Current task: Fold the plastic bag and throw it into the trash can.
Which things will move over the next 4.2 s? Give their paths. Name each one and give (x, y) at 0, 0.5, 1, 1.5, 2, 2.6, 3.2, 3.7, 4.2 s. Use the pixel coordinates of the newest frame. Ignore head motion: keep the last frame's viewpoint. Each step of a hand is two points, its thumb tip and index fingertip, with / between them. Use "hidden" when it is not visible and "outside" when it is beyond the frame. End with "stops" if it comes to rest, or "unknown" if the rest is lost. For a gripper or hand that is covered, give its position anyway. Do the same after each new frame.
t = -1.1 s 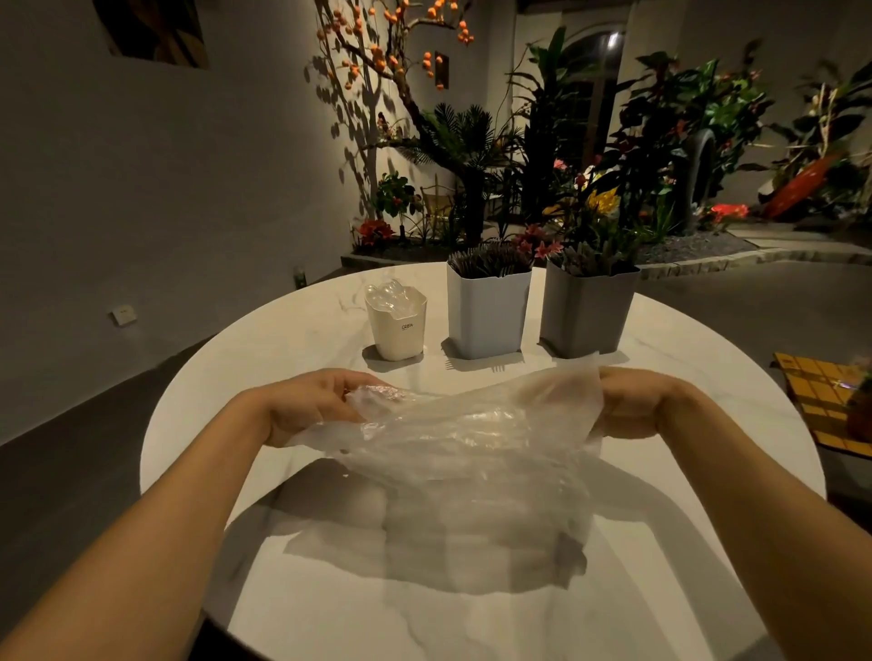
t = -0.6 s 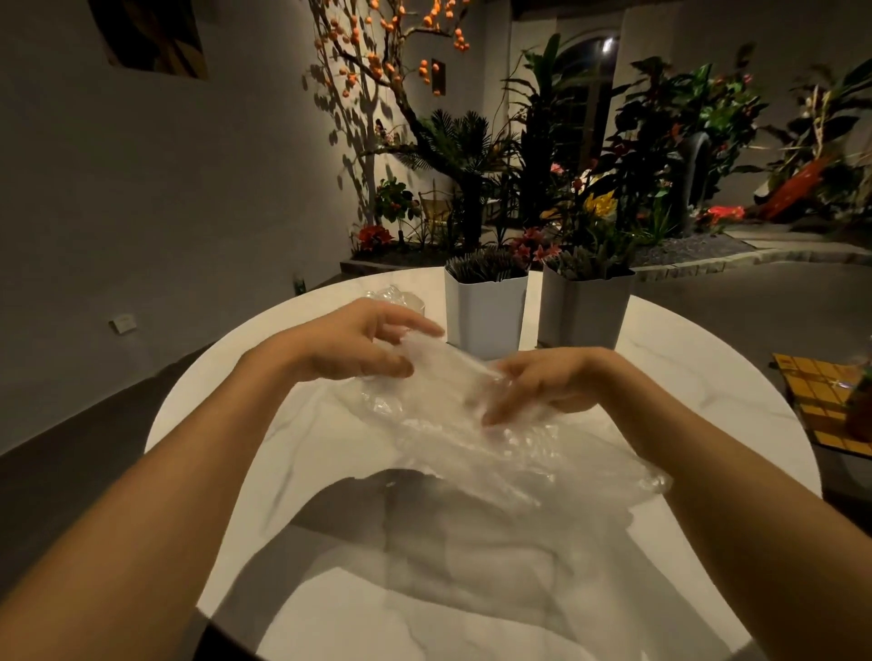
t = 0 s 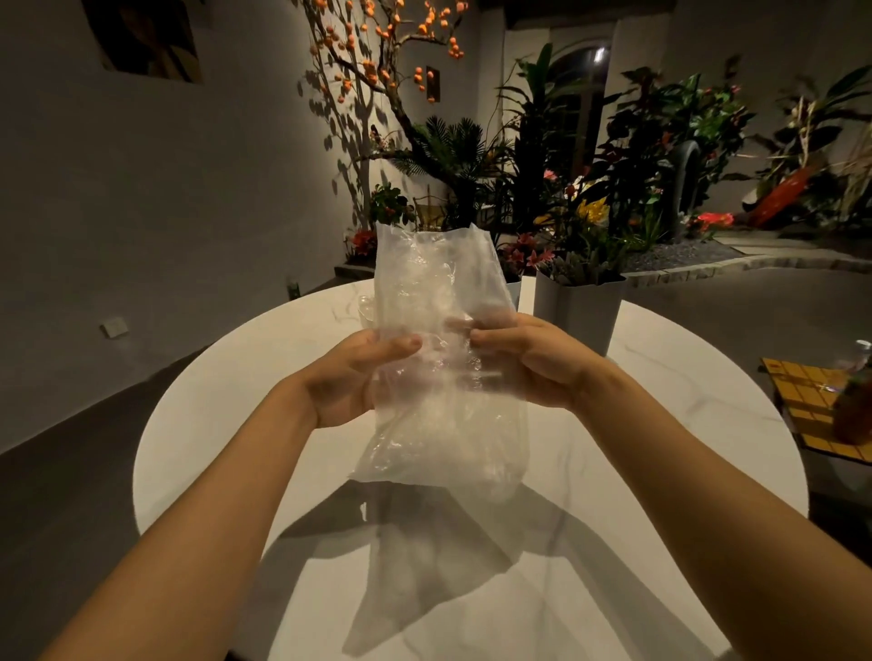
clear plastic bag: (443, 361) (451, 385) (455, 401) (457, 377) (532, 383) outside outside outside outside
left hand: (423, 345)/(433, 339) (408, 370)/(431, 351) (430, 380)/(433, 367) (453, 353)/(438, 334) (494, 394)/(491, 380) outside outside outside outside
right hand: (466, 345)/(443, 329) (505, 365)/(480, 358) (526, 302)/(487, 324) (486, 380)/(475, 358) (572, 386)/(561, 369) outside outside outside outside

